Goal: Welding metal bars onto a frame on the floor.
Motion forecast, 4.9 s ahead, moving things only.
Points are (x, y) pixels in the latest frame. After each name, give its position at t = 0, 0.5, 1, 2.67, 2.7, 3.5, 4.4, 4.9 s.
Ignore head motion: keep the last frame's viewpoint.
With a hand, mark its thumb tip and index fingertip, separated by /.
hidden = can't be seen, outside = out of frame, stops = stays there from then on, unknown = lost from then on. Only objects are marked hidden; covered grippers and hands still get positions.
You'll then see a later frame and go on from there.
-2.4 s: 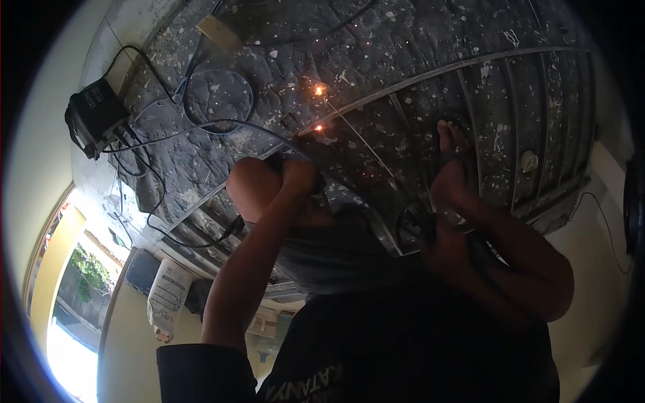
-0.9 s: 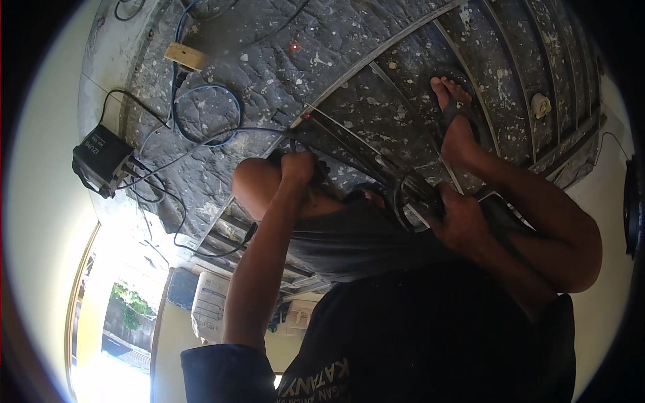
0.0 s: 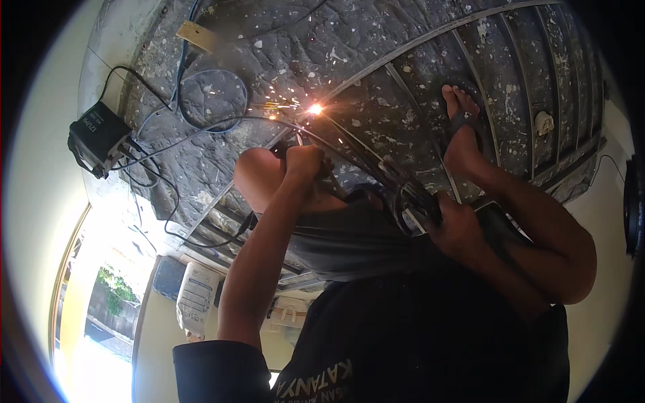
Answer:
black welding electrode holder with rod: (411, 191) (418, 192) (416, 192) (448, 153) (448, 153) (457, 149) (490, 160) (520, 173)
rusty long-handled pincers: (300, 142) (299, 142) (300, 142) (286, 141) (286, 141) (281, 141) (293, 131) hidden
left hand: (328, 156)/(327, 163) (327, 157)/(328, 166) (316, 158)/(312, 161) (310, 153)/(317, 159) (309, 153)/(317, 159) (310, 154)/(317, 159) (314, 147)/(325, 158) (313, 138)/(319, 144)
right hand: (427, 220)/(436, 202) (428, 222)/(437, 200) (429, 222)/(438, 204) (454, 195)/(464, 184) (455, 196)/(464, 185) (462, 199)/(474, 189) (472, 220)/(481, 205) (475, 240)/(487, 203)

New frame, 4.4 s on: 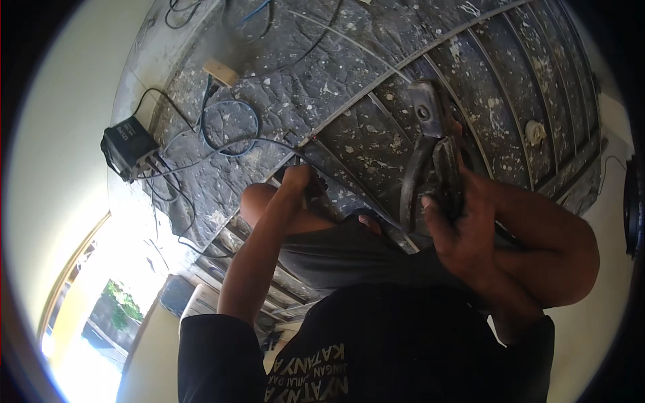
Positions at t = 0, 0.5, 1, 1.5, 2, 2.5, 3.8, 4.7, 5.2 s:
black welding electrode holder with rod: (435, 146) (442, 137) (435, 148) (446, 140) (337, 134) (230, 154) (203, 113) (170, 151) (183, 153)
rusty long-handled pincers: (297, 161) hidden hidden hidden hidden hidden (307, 163) (307, 163) (282, 146)
left hand: (313, 173)/(322, 183) (312, 165)/(318, 171) (312, 160)/(318, 166) (313, 166)/(321, 170) (306, 164)/(324, 168) (313, 242)/(279, 239) (365, 358)/(346, 331) (277, 186)/(301, 182) (293, 176)/(292, 176)
right hand: (427, 205)/(436, 190) (418, 211)/(425, 176) (409, 225)/(416, 184) (415, 219)/(412, 201) (348, 208)/(358, 194) (276, 173)/(273, 154) (230, 116)/(236, 109) (218, 172)/(229, 149) (220, 177)/(231, 153)

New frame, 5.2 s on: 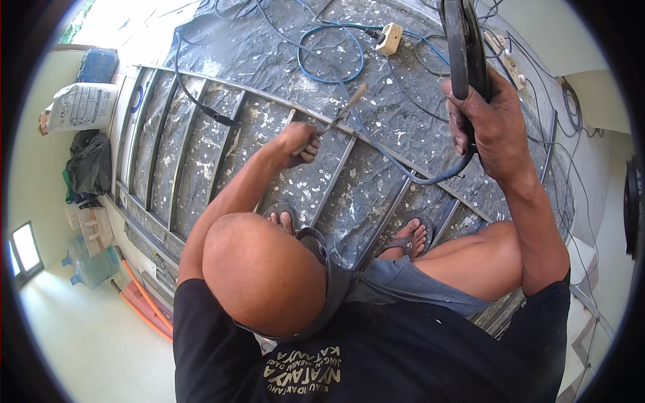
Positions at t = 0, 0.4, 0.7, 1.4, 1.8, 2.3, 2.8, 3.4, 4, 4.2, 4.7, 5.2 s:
black welding electrode holder with rod: (467, 55) (467, 47) (453, 38) (477, 101) (464, 101) outside (193, 268) (244, 225) (238, 245) (235, 232) (235, 230) (264, 202)
rusty long-handled pincers: (340, 114) (265, 115) (240, 145) outside outside outside (332, 401) (325, 292) (311, 264) stops
left hand: (319, 134)/(320, 134) (264, 146)/(268, 144) (221, 181)/(223, 180) outside outside outside outside (328, 326)/(332, 322) (320, 293)/(320, 294) (304, 306)/(300, 314) (304, 303)/(299, 306) (329, 278)/(324, 285)
right hand: (449, 86)/(449, 92) (446, 78)/(446, 78) (433, 68)/(438, 74) (482, 142)/(490, 129) (485, 162)/(497, 136) unknown

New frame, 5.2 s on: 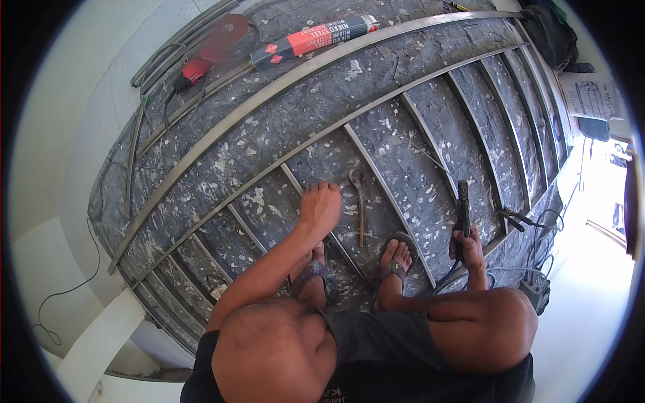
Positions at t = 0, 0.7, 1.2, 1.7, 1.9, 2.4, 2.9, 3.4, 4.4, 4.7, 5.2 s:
black welding electrode holder with rod: (463, 214) (439, 215) (430, 220) (430, 220) (430, 220) (430, 220) (430, 220) (430, 220) (430, 220) (430, 220) (458, 205)
rusty long-handled pincers: (357, 188) (373, 170) (354, 141) (345, 136) (349, 151) (345, 146) (346, 161) (345, 161) (338, 153) stops
left hand: (338, 204)/(330, 191) (354, 188)/(354, 197) (354, 149)/(365, 156) (347, 140)/(361, 144) (321, 131)/(360, 142) (343, 115)/(370, 123) (342, 128)/(351, 148) (335, 127)/(350, 147) (333, 144)/(330, 148) (337, 156)/(333, 146) (333, 158)/(332, 152)
right hand: (456, 230)/(456, 236) (438, 217)/(439, 219) (364, 105)/(371, 100) (334, 100)/(340, 98) (345, 125)/(348, 118) (353, 138)/(352, 131) (397, 133)/(387, 121) (388, 167)/(386, 163) (439, 204)/(440, 201) (454, 229)/(457, 232) (437, 222)/(446, 221)

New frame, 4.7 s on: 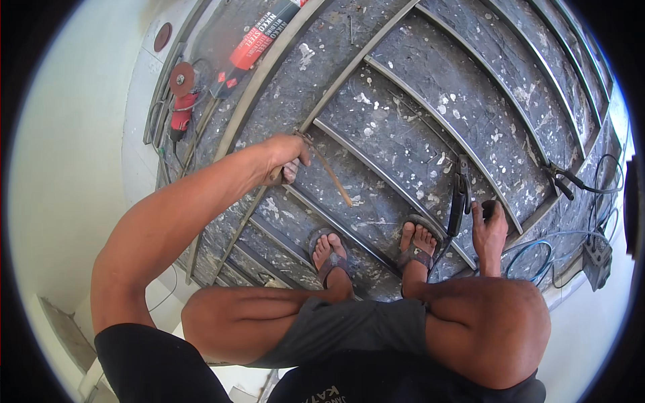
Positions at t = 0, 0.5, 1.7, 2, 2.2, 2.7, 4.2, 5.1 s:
black welding electrode holder with rod: (460, 191) (460, 191) (431, 182) (419, 190) (416, 191) (416, 191) (416, 196) (414, 196)
right hand: (480, 204)/(487, 205) (458, 197)/(474, 190) (446, 208)/(448, 174) (441, 214)/(438, 182) (437, 215)/(434, 183) (436, 216)/(434, 184) (432, 221)/(433, 189) unknown

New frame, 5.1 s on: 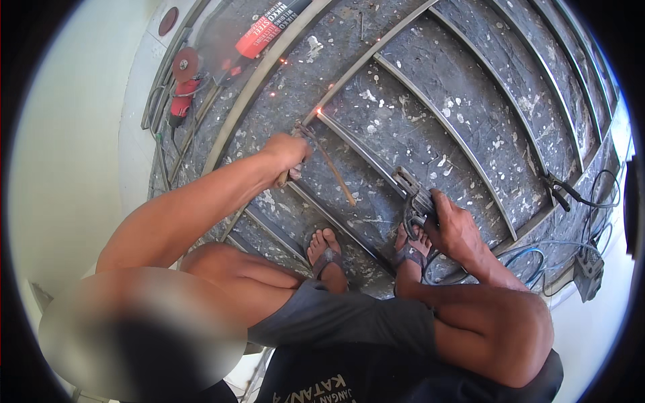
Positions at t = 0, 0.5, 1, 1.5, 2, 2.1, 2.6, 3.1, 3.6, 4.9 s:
rusty long-handled pincers: (315, 145) (317, 145) (316, 146) (316, 146) (316, 145) (317, 147) (316, 145) (316, 145) (341, 187) (316, 145)

